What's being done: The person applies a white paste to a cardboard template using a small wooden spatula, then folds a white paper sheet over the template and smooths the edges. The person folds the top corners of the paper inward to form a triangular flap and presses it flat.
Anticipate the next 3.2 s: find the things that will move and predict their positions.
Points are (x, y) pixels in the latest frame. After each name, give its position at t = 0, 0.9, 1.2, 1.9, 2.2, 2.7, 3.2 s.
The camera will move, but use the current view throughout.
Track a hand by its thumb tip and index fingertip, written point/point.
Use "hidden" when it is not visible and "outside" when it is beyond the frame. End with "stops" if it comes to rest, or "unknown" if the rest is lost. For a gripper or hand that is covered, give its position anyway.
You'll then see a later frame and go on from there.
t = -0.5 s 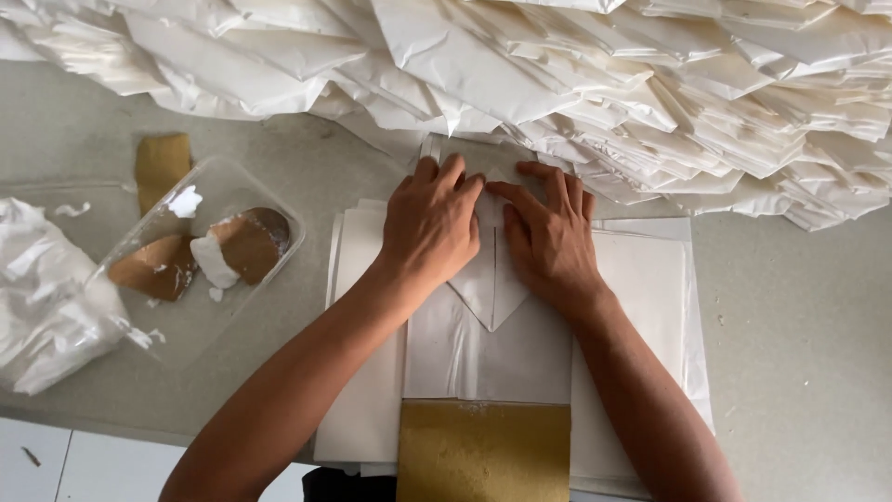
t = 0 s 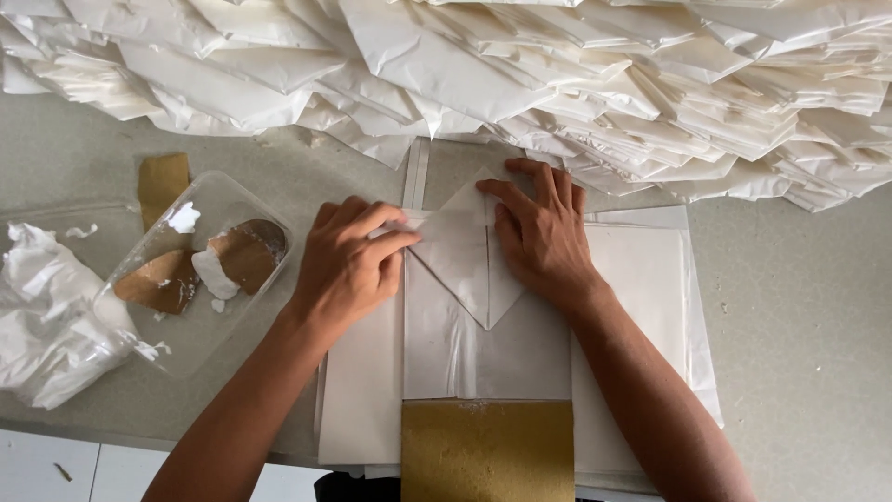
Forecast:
left hand: (388, 244)/(409, 245) (449, 280)/(460, 248) (477, 321)/(492, 277) (441, 297)/(459, 261) (426, 254)/(435, 234) (434, 249)/(443, 230) (480, 254)/(487, 225)
right hand: (511, 210)/(482, 189) (507, 213)/(480, 188) (504, 213)/(483, 188) (507, 213)/(479, 186) (506, 212)/(479, 186) (505, 213)/(493, 161) (501, 208)/(491, 167)

